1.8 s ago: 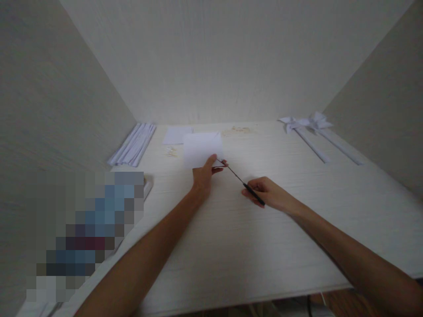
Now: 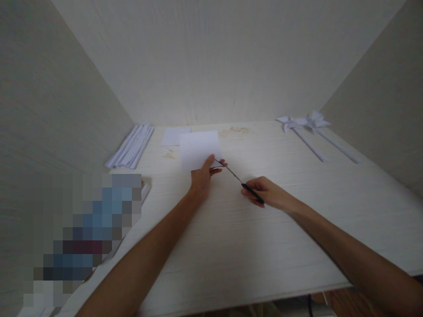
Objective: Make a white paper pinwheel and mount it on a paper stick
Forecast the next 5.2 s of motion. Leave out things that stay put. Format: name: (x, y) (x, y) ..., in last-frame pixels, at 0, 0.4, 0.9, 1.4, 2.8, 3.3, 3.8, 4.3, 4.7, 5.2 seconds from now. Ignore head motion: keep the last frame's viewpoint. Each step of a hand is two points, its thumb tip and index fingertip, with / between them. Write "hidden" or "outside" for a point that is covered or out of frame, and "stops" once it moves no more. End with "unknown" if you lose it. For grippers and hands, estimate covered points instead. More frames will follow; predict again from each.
white paper square: (200, 151) (200, 150) (200, 151) (202, 151) (232, 158) (232, 158) (233, 159) (231, 158) (235, 154) (233, 162)
black-handled scissors: (241, 182) (241, 182) (241, 182) (246, 175) (260, 164) (259, 163) (260, 163) (258, 164) (266, 158) (288, 156)
left hand: (215, 154)/(215, 154) (216, 155)/(215, 155) (215, 155)/(215, 155) (217, 156)/(218, 157) (239, 172)/(237, 168) (240, 172)/(238, 171) (241, 173)/(238, 171) (240, 171)/(238, 173) (226, 161)/(225, 159) (236, 172)/(232, 161)
right hand: (239, 193)/(254, 200) (239, 192)/(256, 199) (239, 192)/(255, 199) (239, 189)/(250, 192) (242, 183)/(249, 180) (241, 182)/(248, 179) (241, 183)/(247, 177) (240, 183)/(247, 177) (246, 173)/(252, 168) (260, 162)/(262, 159)

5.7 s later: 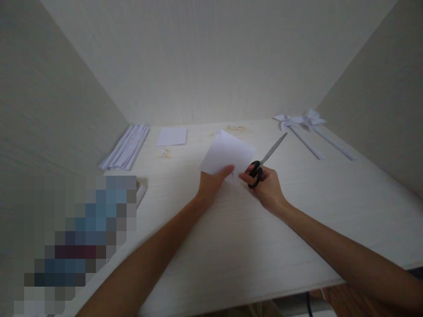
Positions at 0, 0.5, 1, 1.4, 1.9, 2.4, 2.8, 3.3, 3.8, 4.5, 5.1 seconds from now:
white paper square: (229, 157) (224, 155) (224, 154) (227, 155) (228, 156) (228, 160) (227, 160) (226, 160) (211, 153) (194, 153) (195, 153)
black-handled scissors: (262, 162) (258, 164) (259, 164) (261, 163) (261, 163) (261, 163) (260, 163) (260, 163) (254, 159) (235, 182) (234, 182)
left hand: (233, 165)/(227, 157) (231, 164)/(224, 157) (230, 164)/(223, 157) (233, 166)/(227, 158) (234, 167)/(229, 160) (237, 172)/(235, 167) (237, 172)/(235, 168) (237, 172)/(235, 167) (225, 161)/(224, 164) (209, 154)/(210, 157) (211, 155)/(213, 158)
right hand: (239, 175)/(244, 173) (235, 183)/(239, 173) (235, 182)/(239, 171) (236, 180)/(242, 171) (236, 179)/(245, 176) (238, 179)/(245, 175) (238, 179)/(242, 171) (238, 179)/(243, 172) (239, 173)/(241, 173) (233, 193)/(247, 201) (232, 192)/(247, 200)

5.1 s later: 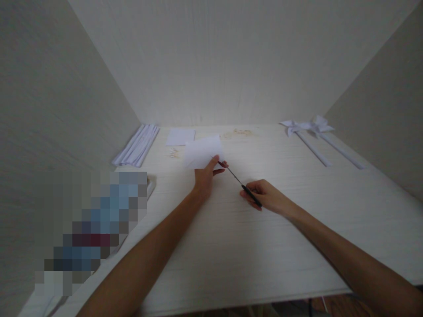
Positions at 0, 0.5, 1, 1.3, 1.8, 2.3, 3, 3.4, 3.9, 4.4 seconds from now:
white paper square: (204, 153) (203, 153) (207, 153) (230, 163) (231, 162) (233, 161) (233, 160) (232, 166) (233, 163) (237, 161)
black-handled scissors: (241, 183) (240, 183) (246, 176) (268, 162) (261, 167) (261, 167) (260, 166) (278, 158) (271, 164) (274, 162)
left hand: (219, 156)/(220, 159) (218, 155)/(220, 159) (222, 157)/(222, 160) (240, 173)/(235, 168) (241, 174)/(236, 169) (242, 175)/(237, 168) (232, 165)/(231, 160) (233, 167)/(230, 160) (235, 164)/(230, 158) (241, 170)/(236, 161)
right hand: (238, 193)/(252, 202) (238, 193)/(252, 202) (240, 188)/(250, 193) (247, 176)/(252, 176) (243, 183)/(250, 181) (242, 185)/(250, 182) (243, 182)/(250, 179) (255, 171)/(259, 168) (247, 176)/(253, 177) (249, 173)/(256, 176)

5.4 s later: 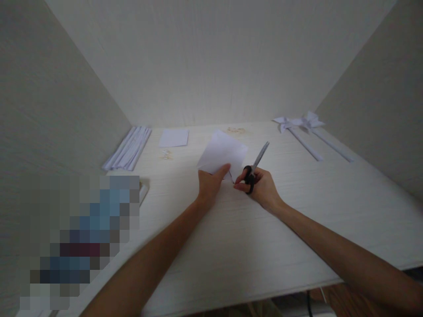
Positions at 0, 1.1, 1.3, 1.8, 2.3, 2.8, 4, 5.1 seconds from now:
white paper square: (223, 156) (227, 157) (227, 157) (227, 157) (226, 158) (210, 155) (200, 155) (200, 156)
black-handled scissors: (254, 166) (258, 166) (258, 166) (258, 166) (258, 164) (255, 164) (239, 185) (240, 186)
left hand: (229, 164)/(225, 161) (233, 166)/(230, 162) (233, 166)/(231, 163) (234, 167)/(230, 160) (238, 173)/(235, 170) (226, 163)/(225, 167) (214, 158)/(218, 162) (214, 159)/(217, 163)
right hand: (233, 187)/(240, 181) (236, 182)/(244, 179) (236, 181)/(244, 179) (237, 180)/(246, 179) (238, 178)/(246, 178) (239, 177)/(243, 176) (236, 195)/(253, 203) (235, 196)/(252, 203)

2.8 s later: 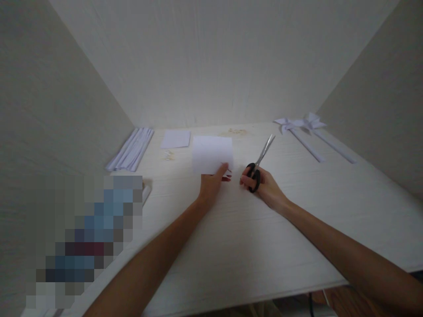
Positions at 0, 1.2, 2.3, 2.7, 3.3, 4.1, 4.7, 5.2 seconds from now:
white paper square: (213, 156) (202, 156) (202, 156) (200, 157) (199, 157) (210, 157) (229, 162) (228, 162)
black-handled scissors: (257, 165) (241, 186) (242, 186) (241, 187) (240, 187) (249, 169) (260, 164) (259, 165)
left hand: (228, 164)/(227, 167) (217, 159)/(220, 163) (216, 159)/(220, 163) (216, 159)/(220, 164) (215, 161)/(218, 164) (225, 165)/(225, 168) (240, 175)/(238, 176) (242, 176)/(238, 177)
right hand: (242, 177)/(245, 176) (239, 196)/(255, 204) (238, 197)/(254, 204) (239, 196)/(254, 206) (238, 196)/(253, 205) (239, 185)/(247, 189) (241, 179)/(249, 180) (242, 179)/(250, 179)

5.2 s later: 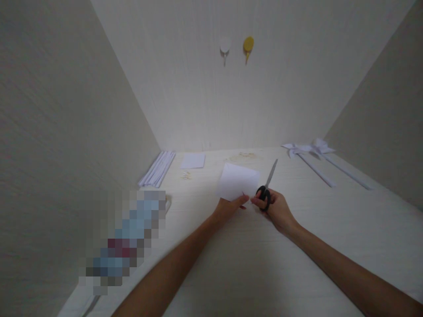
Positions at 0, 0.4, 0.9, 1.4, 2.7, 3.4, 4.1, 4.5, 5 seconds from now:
white paper square: (238, 183) (238, 182) (240, 184) (242, 180) (231, 178) (231, 177) (232, 178) (232, 178) (235, 180)
black-handled scissors: (266, 187) (266, 187) (266, 187) (283, 178) (278, 182) (275, 183) stops
left hand: (250, 196)/(247, 197) (248, 195)/(246, 197) (229, 181)/(229, 181) (239, 190)/(236, 183) (237, 188)/(232, 181) (237, 189)/(232, 180) (236, 189)/(232, 181) (236, 189)/(232, 181) (239, 191)/(236, 183)
right hand: (250, 199)/(258, 200) (249, 203)/(257, 202) (250, 201)/(257, 200) (263, 187)/(269, 188) (283, 187)/(285, 186) (284, 189)/(283, 187) (284, 189)/(283, 188) (284, 189)/(283, 188) (280, 182)/(279, 184)

